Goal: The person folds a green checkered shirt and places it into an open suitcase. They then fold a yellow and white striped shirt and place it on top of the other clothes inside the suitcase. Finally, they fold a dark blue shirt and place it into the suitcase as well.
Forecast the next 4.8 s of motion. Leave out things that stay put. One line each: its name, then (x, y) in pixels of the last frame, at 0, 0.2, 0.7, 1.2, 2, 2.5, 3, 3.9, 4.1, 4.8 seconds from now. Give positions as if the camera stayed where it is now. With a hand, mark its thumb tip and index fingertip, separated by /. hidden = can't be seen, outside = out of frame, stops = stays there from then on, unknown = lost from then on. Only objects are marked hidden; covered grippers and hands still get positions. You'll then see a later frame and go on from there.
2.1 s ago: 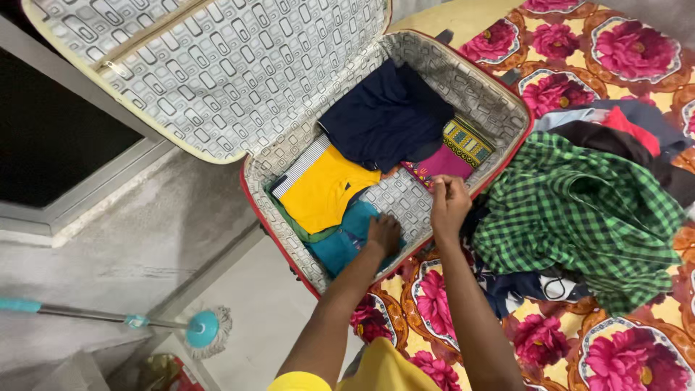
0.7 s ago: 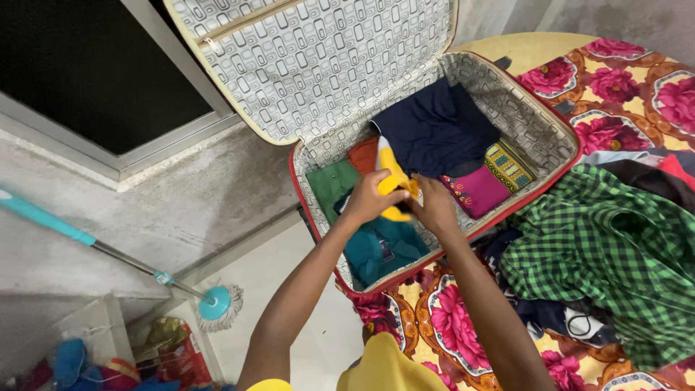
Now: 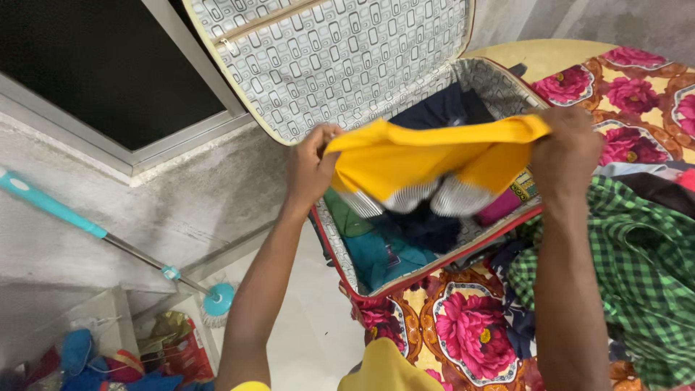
yellow, white-striped and navy shirt: (424, 168) (430, 155) (427, 169) (422, 204) (452, 215) (438, 220) (438, 180) (443, 185) (449, 184) (415, 214)
left hand: (336, 145)/(338, 135) (356, 123)/(349, 113) (322, 134)/(317, 128) (390, 272)/(385, 258) (455, 210)/(450, 196) (430, 188)/(427, 179) (399, 96)/(404, 89) (425, 238)/(403, 218) (422, 225)/(405, 208) (406, 198)/(402, 189)
right hand: (547, 127)/(534, 113) (552, 121)/(544, 118) (567, 118)/(571, 127) (533, 137)/(519, 122) (525, 143)/(511, 128) (479, 181)/(492, 151) (562, 125)/(554, 119) (588, 104)/(581, 93) (579, 114)/(583, 97) (428, 200)/(427, 187)

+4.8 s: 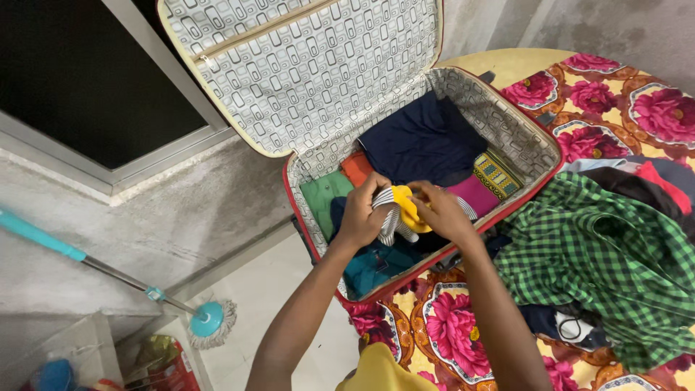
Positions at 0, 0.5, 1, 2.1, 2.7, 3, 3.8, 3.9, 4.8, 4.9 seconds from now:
yellow, white-striped and navy shirt: (402, 215) (402, 221) (423, 182) (409, 215) (409, 221) (406, 224) (390, 221) (386, 214) (382, 206) (383, 207)
left hand: (391, 200)/(387, 191) (390, 204)/(385, 193) (330, 177)/(330, 175) (417, 176)/(415, 175) (400, 208)/(391, 172) (410, 193)/(402, 191) (395, 205)/(401, 197) (373, 177)/(376, 163) (390, 189)/(376, 115) (390, 196)/(376, 120)
right hand: (413, 201)/(412, 188) (430, 205)/(429, 201) (557, 118)/(555, 112) (424, 203)/(437, 167) (431, 201)/(433, 187) (422, 197)/(437, 173) (414, 184)/(415, 172) (410, 195)/(416, 180) (404, 205)/(400, 186) (395, 202)/(396, 183)

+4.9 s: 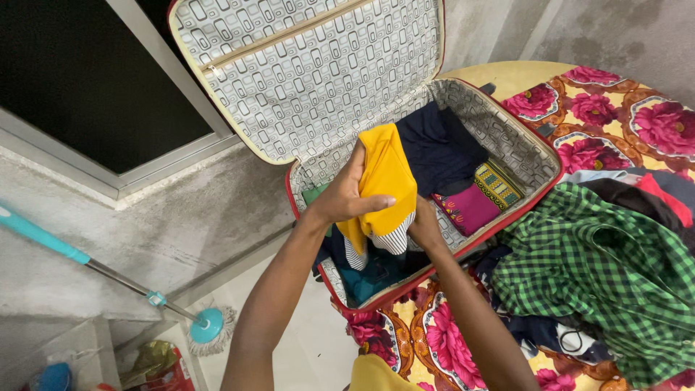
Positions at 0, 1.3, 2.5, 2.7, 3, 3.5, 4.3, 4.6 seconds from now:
yellow, white-striped and navy shirt: (384, 215) (393, 230) (391, 241) (385, 233) (391, 219) (399, 214) (394, 243) (409, 223)
left hand: (391, 203)/(378, 129) (404, 209)/(396, 180) (407, 208)/(409, 190) (389, 179)/(389, 177) (369, 165)/(361, 162) (430, 239)/(420, 227) (408, 193)/(411, 198) (400, 241)/(396, 232)
right hand: (396, 210)/(397, 191) (406, 194)/(416, 189) (408, 182)/(416, 179) (412, 205)/(416, 197) (457, 181)/(458, 187) (458, 163)/(453, 152) (425, 202)/(427, 194) (493, 160)/(489, 161)

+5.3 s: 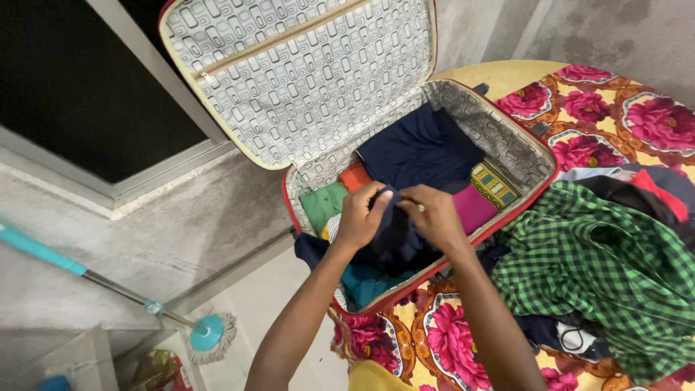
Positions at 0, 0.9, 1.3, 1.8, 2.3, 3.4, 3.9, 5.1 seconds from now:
yellow, white-striped and navy shirt: (386, 237) (377, 241) (382, 240) (392, 228) (392, 221) (381, 232) (399, 234) (388, 209)
left hand: (394, 195)/(389, 191) (392, 187)/(378, 179) (400, 198)/(389, 176) (349, 220)/(347, 204) (362, 184)/(346, 162) (394, 216)/(381, 192) (398, 261)/(386, 241) (352, 222)/(341, 167)
right hand: (401, 203)/(402, 194) (391, 219)/(393, 214) (396, 220)/(398, 215) (463, 173)/(463, 176) (433, 173)/(434, 183) (397, 209)/(398, 199) (428, 185)/(429, 188) (462, 157)/(456, 161)

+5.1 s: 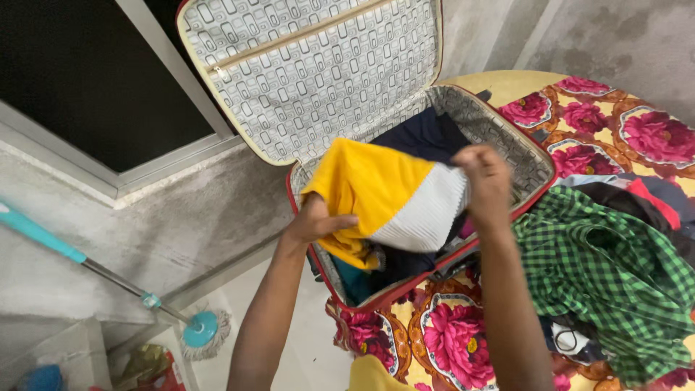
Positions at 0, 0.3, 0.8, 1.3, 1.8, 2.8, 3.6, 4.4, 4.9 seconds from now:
yellow, white-striped and navy shirt: (391, 206) (384, 194) (377, 204) (401, 194) (389, 210) (368, 188) (381, 202) (407, 206) (409, 214)
left hand: (355, 218)/(345, 164) (343, 186)/(335, 155) (364, 187)/(353, 147) (340, 191)/(329, 171) (377, 181)/(377, 165) (352, 147)/(375, 116) (305, 169)/(313, 159) (416, 222)/(405, 213) (380, 193)/(382, 198)
right hand: (465, 158)/(459, 162) (453, 152)/(460, 146) (439, 188)/(438, 189) (524, 126)/(529, 131) (427, 175)/(423, 174) (408, 191)/(410, 180) (484, 150)/(483, 134) (423, 149)/(418, 149) (440, 151)/(454, 140)

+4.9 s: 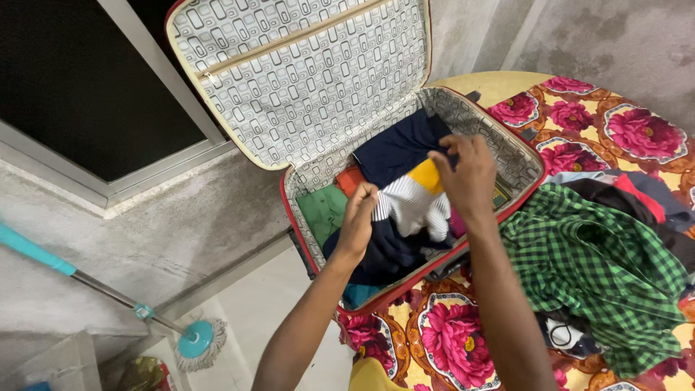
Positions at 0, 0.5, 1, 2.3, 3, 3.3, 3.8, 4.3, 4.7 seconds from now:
yellow, white-striped and navy shirt: (404, 217) (392, 231) (413, 214) (423, 208) (397, 219) (394, 235) (386, 241) (383, 226) (387, 241)
left hand: (375, 197)/(377, 201) (379, 191)/(380, 194) (365, 220)/(339, 210) (386, 232)/(389, 235) (312, 191)/(318, 191) (345, 218)/(318, 182) (361, 219)/(334, 192) (399, 257)/(390, 248) (363, 207)/(364, 219)
right hand: (433, 154)/(447, 143) (419, 187)/(419, 187) (464, 139)/(456, 152) (485, 126)/(476, 139) (477, 154)/(483, 156) (463, 186)/(476, 178) (425, 203)/(427, 203) (417, 192)/(413, 202) (423, 199)/(427, 190)

